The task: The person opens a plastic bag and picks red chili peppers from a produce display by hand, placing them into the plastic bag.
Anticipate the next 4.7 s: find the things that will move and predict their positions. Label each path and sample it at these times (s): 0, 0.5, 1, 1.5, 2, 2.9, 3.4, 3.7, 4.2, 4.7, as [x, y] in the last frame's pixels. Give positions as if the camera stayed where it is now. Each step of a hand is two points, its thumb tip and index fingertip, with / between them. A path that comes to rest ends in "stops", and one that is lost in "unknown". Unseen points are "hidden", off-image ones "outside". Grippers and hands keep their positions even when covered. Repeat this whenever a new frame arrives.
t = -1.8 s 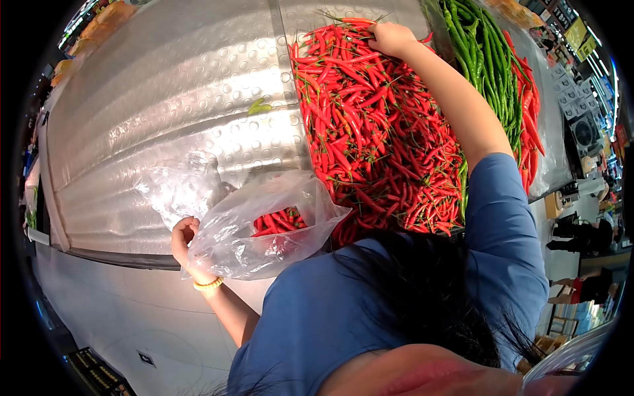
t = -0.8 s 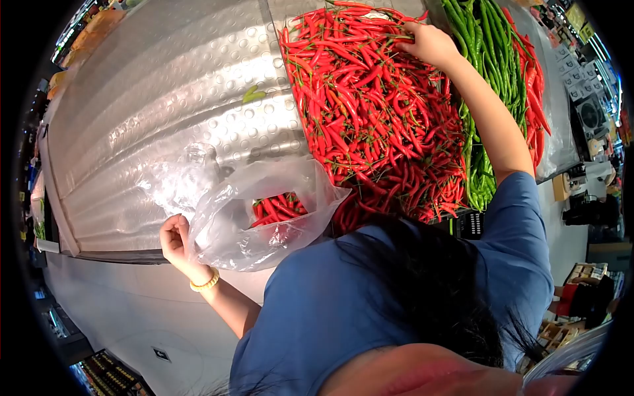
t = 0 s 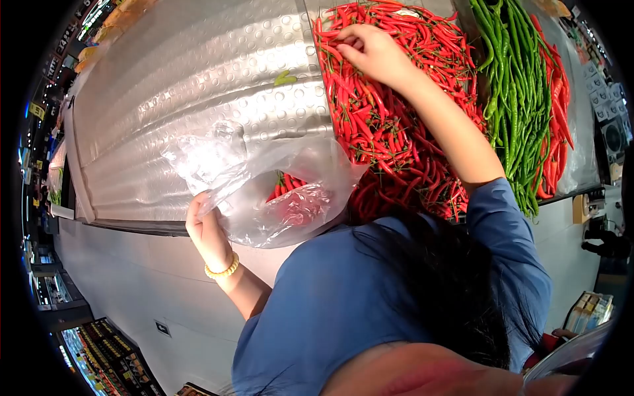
clear plastic bag with red chilies: [282, 193] [288, 190] stops
left hand: [207, 199]/[213, 193] [209, 194]/[214, 189] [210, 192]/[215, 186] [212, 187]/[218, 182] stops
right hand: [341, 56]/[339, 44] [361, 104]/[354, 87] outside [372, 59]/[380, 57] [374, 55]/[366, 42] [365, 65]/[348, 61] [364, 34]/[363, 32] [376, 56]/[359, 45] [359, 62]/[346, 61] [350, 55]/[342, 50]

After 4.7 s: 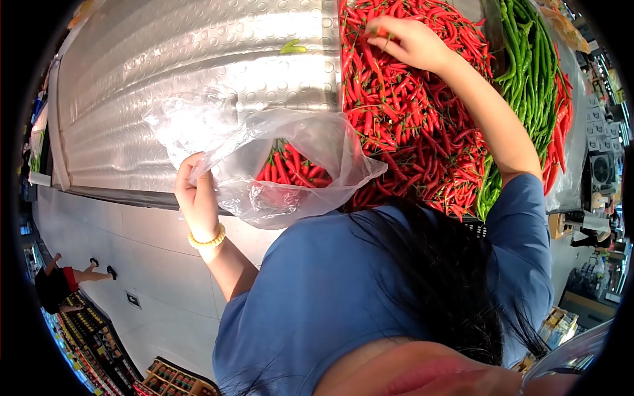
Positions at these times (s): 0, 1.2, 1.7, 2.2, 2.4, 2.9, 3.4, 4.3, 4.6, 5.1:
clear plastic bag with red chilies: [288, 168] [293, 169] [301, 159] stops
handful of red chili peppers: [377, 35] [343, 115] [385, 112] [424, 118] [433, 120] [418, 97] [405, 108] [438, 52] [444, 40] [436, 38]
left hand: [203, 164]/[206, 156] [234, 153]/[237, 143] [363, 164]/[360, 151] [402, 145]/[392, 145] [412, 134]/[403, 133] [421, 105]/[411, 84] [394, 83]/[414, 83] outside [439, 38]/[452, 32] [461, 35]/[448, 24]
right hand: [379, 36]/[372, 29] [351, 75]/[343, 86] [403, 71]/[397, 84] [445, 93]/[428, 87] [454, 99]/[431, 88] [448, 94]/[433, 90] [483, 110]/[482, 88] [468, 180]/[472, 176] [454, 199]/[462, 193] [469, 200]/[475, 194]

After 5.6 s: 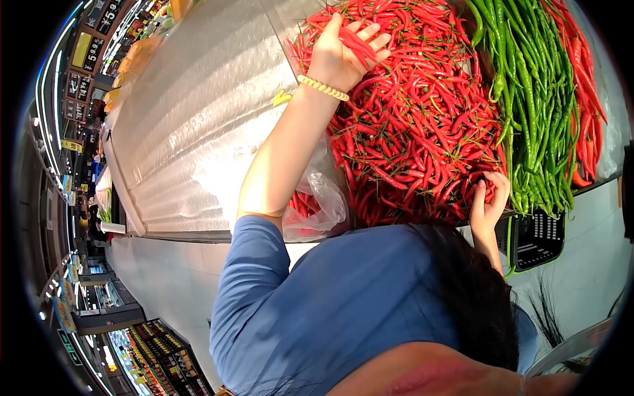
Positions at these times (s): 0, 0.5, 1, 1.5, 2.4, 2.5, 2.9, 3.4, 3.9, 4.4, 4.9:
handful of red chili peppers: [357, 44] [379, 55] [404, 113] [395, 119] hidden hidden hidden hidden [392, 28] hidden hidden
left hand: [336, 14]/[357, 18] [378, 16]/[377, 27] [378, 86]/[395, 96] [361, 97]/[390, 98] [349, 76]/[326, 82] [347, 77]/[324, 78] [379, 51]/[354, 30] [429, 70]/[422, 60] outside/[412, 1] [453, 82]/[424, 77] [455, 62]/[446, 49]
right hand: [482, 182]/[487, 174] [482, 184]/[483, 179] [418, 141]/[416, 126] [420, 94]/[418, 88] [460, 162]/[459, 151] [470, 176]/[467, 167] [504, 203]/[503, 197] [492, 196]/[495, 193] stops

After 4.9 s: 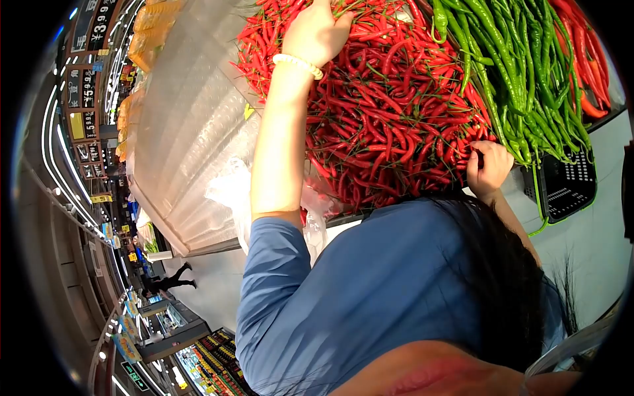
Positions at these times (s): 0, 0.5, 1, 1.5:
handful of red chili peppers: hidden hidden [300, 37] [324, 54]
left hand: [361, 20]/[349, 11] [376, 62]/[372, 44] [297, 25]/[302, 24] [338, 61]/[340, 49]

